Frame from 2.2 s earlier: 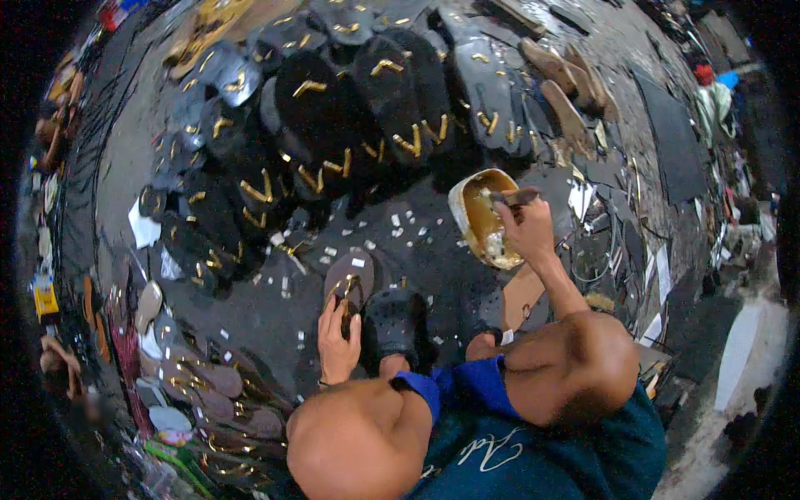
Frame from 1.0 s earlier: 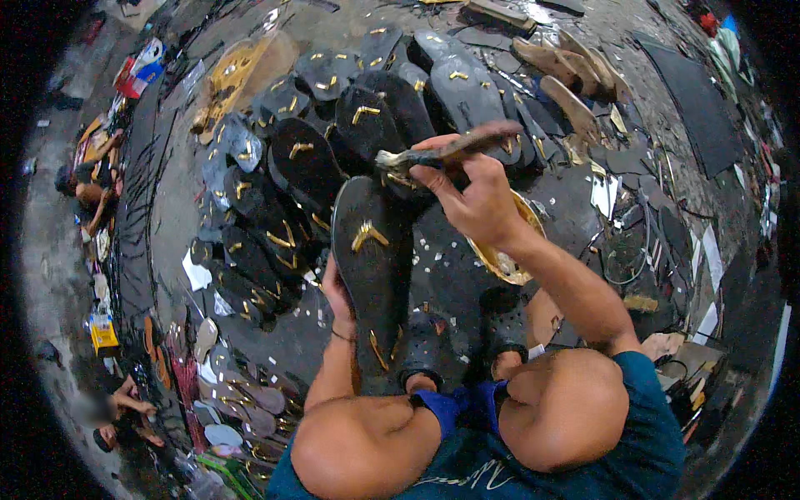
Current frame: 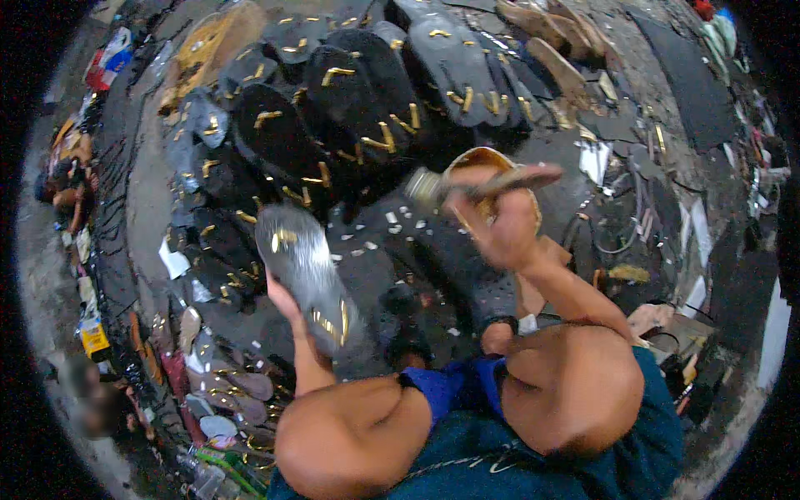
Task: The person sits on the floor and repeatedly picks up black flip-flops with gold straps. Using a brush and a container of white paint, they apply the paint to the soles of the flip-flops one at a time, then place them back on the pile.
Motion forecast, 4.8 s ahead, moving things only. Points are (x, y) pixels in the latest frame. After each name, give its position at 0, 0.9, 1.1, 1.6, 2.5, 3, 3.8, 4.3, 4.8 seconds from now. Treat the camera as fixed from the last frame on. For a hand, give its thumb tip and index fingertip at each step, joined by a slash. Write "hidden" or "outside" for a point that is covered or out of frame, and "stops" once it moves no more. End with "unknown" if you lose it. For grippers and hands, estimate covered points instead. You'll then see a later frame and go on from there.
wooden-handled brush: (481, 185) (374, 179) (386, 339) (347, 245) (396, 295) (484, 214) (421, 208) (515, 164) (534, 211)
black-soled flip-flop with gold straps: (309, 275) (330, 200) (270, 194) (321, 193) (280, 166) outside hidden hidden hidden
black-soled flip-flop with gold straps: hidden hidden hidden hidden hidden hidden (224, 406) (220, 392) (285, 387)
black-soled flip-flop with gold straps: hidden hidden hidden hidden hidden hidden (215, 401) (212, 381) (296, 359)
black-soled flip-flop with gold straps: hidden hidden hidden hidden hidden hidden hidden (227, 344) (282, 321)
left hand: (272, 259)/(294, 238) (311, 208)/(350, 188) (258, 210)/(291, 178) (303, 207)/(334, 182) (250, 185)/(276, 157) outside/(385, 1) (260, 377)/(252, 377) (237, 396)/(229, 396) (321, 395)/(319, 393)
right hand: (446, 214)/(444, 196) (358, 210)/(343, 190) (384, 320)/(349, 317) (347, 250)/(311, 232) (397, 305)/(366, 286) (464, 231)/(464, 218) (408, 232)/(405, 222) (505, 169)/(506, 159) (537, 220)/(548, 213)

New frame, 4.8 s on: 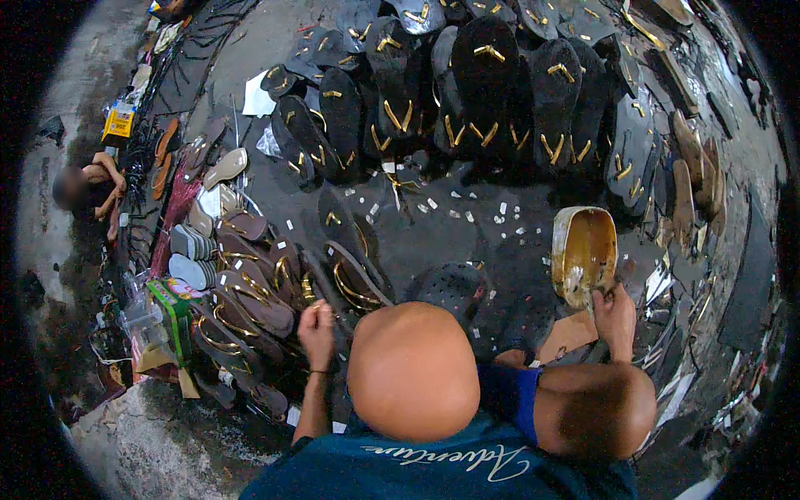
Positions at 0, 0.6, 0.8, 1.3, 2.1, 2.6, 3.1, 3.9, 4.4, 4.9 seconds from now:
wooden-handled brush: (605, 285) (608, 310) (627, 264) (613, 168) (588, 238) (595, 321) (535, 273) (541, 264) (528, 276) (571, 251)
black-soled flip-flop with gold straps: (295, 280) (459, 226) (477, 217) (492, 211) (424, 246) (443, 245) (500, 146) (537, 169) (429, 119) (291, 83)
left hand: (324, 309)/(322, 305) (481, 256)/(491, 220) (497, 229)/(502, 199) (464, 171)/(501, 167) (412, 202)/(442, 209) (415, 222)/(447, 234) (452, 140)/(506, 142) (508, 143)/(542, 150) (391, 117)/(420, 109) (287, 107)/(296, 100)
right hand: (603, 293)/(612, 294) (595, 321)/(596, 311) (600, 267)/(606, 247) (592, 173)/(597, 152) (566, 242)/(569, 233) (595, 336)/(600, 335) (524, 269)/(527, 239) (530, 260)/(523, 237) (521, 281)/(516, 265) (552, 259)/(555, 247)

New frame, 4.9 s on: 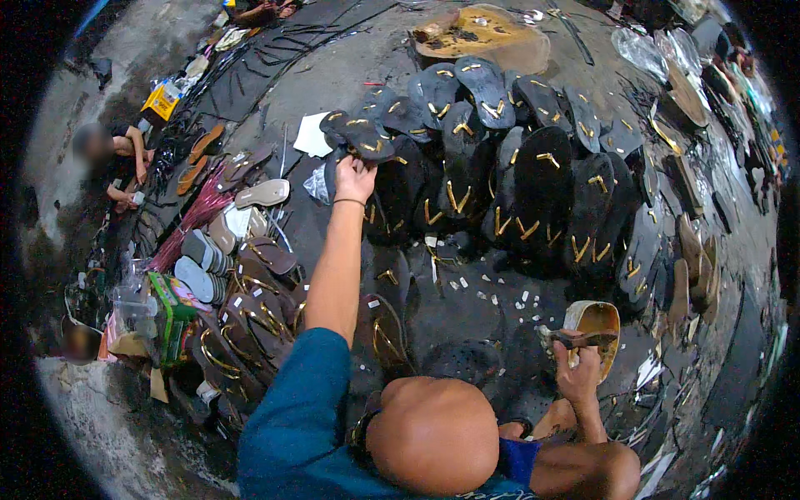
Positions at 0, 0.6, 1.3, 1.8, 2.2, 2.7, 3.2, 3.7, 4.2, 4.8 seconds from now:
wooden-handled brush: (580, 339) (615, 338) (631, 348) (602, 394) (628, 349) (622, 262) (634, 271) (581, 330) (591, 404) (589, 288)
black-soled flip-flop with gold straps: (382, 335) (379, 351) (485, 333) (505, 321) (537, 303) (552, 315) (552, 315) (467, 291) (472, 322) (573, 274)
left hand: (348, 156)/(356, 152) (385, 332)/(364, 310) (457, 322)/(451, 298) (491, 347)/(497, 325) (536, 299)/(546, 285) (514, 268)/(537, 269) (501, 262)/(530, 264) (430, 244)/(451, 243) (425, 308)/(446, 315) (534, 245)/(559, 255)
right hand: (563, 344)/(567, 334) (602, 335)/(602, 328) (612, 346)/(622, 346) (590, 398)/(599, 397) (609, 350)/(616, 336) (609, 270)/(614, 257) (619, 272)/(623, 261) (558, 346)/(560, 335) (588, 401)/(591, 396) (573, 301)/(586, 277)

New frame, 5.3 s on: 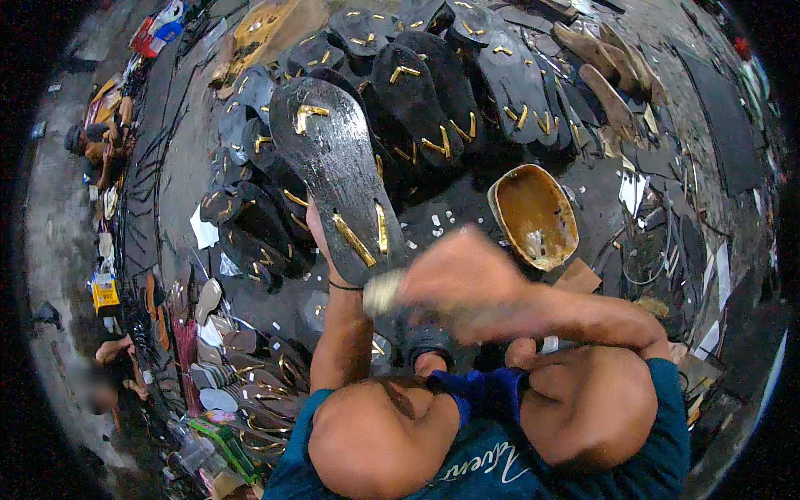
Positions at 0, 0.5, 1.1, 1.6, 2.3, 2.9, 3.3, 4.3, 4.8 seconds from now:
wooden-handled brush: (431, 306) (425, 378) (426, 328) (496, 232) (576, 196) (580, 277) (558, 186) (464, 109) (446, 284)
black-soled flip-flop with gold straps: (338, 179) (383, 168) (330, 180) (286, 273) (258, 205) stops
black-soled flip-flop with gold straps: (319, 316) (319, 316) (319, 316) (319, 316) (319, 316) (407, 275) (419, 249) (413, 244) (370, 243)
left hand: (319, 180)/(349, 160) (358, 165)/(395, 153) (307, 186)/(334, 164) (291, 284)/(295, 268) (302, 295)/(278, 297) (422, 304)/(405, 272) (435, 253)/(423, 217) (363, 217)/(399, 189) (329, 230)/(352, 212)
right hand: (432, 311)/(399, 288) (426, 334)/(394, 328) (423, 310)/(396, 297) (479, 255)/(476, 238) (549, 203)/(551, 194) (572, 281)/(580, 263) (562, 184)/(544, 185) (439, 137)/(439, 122) (455, 284)/(442, 270)

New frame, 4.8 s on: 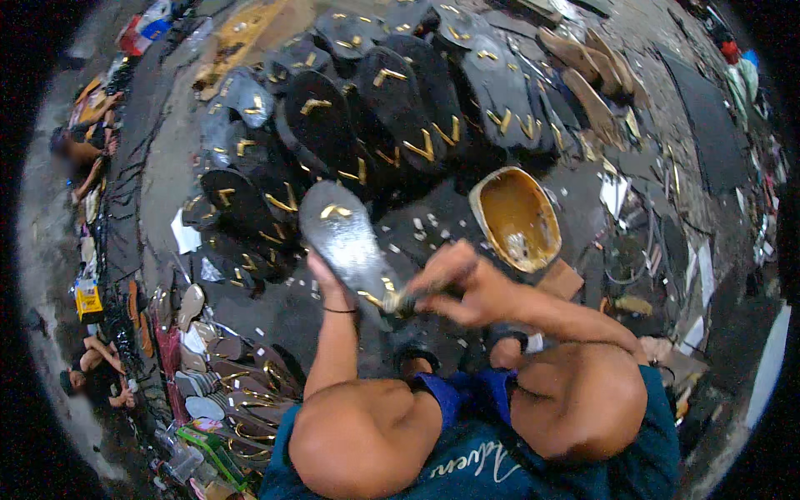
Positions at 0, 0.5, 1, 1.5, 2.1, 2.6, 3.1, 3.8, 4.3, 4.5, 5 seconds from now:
wooden-handled brush: (428, 287) (558, 257) (419, 195) (409, 306) (416, 283) (425, 319) (499, 220) (522, 189) (542, 181) (543, 196) (546, 240)
black-soled flip-flop with gold straps: (352, 250) (380, 295) (394, 203) (318, 196) (400, 195) (331, 201) (226, 224) (203, 186) stops
black-soled flip-flop with gold straps: hidden hidden hidden hidden hidden hidden hidden (215, 347) (231, 354) (222, 340) (372, 257)
left hand: (311, 239)/(333, 220) (340, 308)/(364, 300) (339, 209)/(376, 193) (295, 211)/(324, 187) (354, 184)/(386, 174) (302, 198)/(329, 180) (229, 249)/(231, 232) (214, 228)/(222, 216) (212, 349)/(212, 346) (230, 337)/(223, 329) (402, 275)/(382, 244)
right hand: (437, 288)/(423, 274) (557, 260)/(563, 253) (411, 223)/(394, 203) (414, 312)/(389, 296) (411, 299)/(379, 287) (422, 328)/(389, 313) (481, 240)/(478, 229) (504, 207)/(506, 195) (519, 194)/(521, 183) (543, 200)/(551, 191) (541, 254)/(541, 250)

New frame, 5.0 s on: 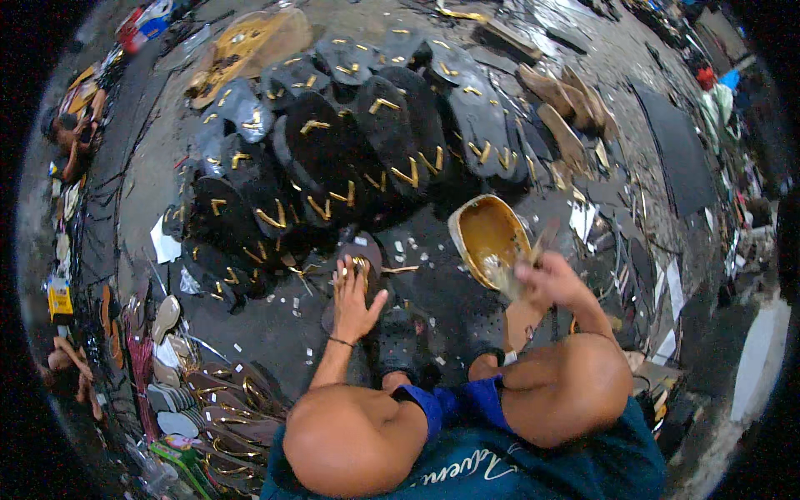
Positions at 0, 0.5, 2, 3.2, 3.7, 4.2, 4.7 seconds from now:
wooden-handled brush: (528, 262) (513, 222) (428, 215) (512, 241) (538, 237) (421, 296) (401, 215)
black-soled flip-flop with gold straps: (360, 272) (342, 303) (416, 245) (359, 316) (337, 275) (334, 187) (401, 214)
left hand: (385, 293)/(367, 261) (353, 306)/(336, 272) (356, 214)/(389, 201) (316, 304)/(336, 300) (309, 251)/(341, 247) (285, 205)/(330, 187) (336, 212)/(372, 197)
right hand: (523, 275)/(523, 272) (493, 229)/(490, 225) (420, 228)/(412, 206) (505, 236)/(514, 224) (523, 259)/(516, 244) (407, 305)/(383, 285) (397, 258)/(368, 233)

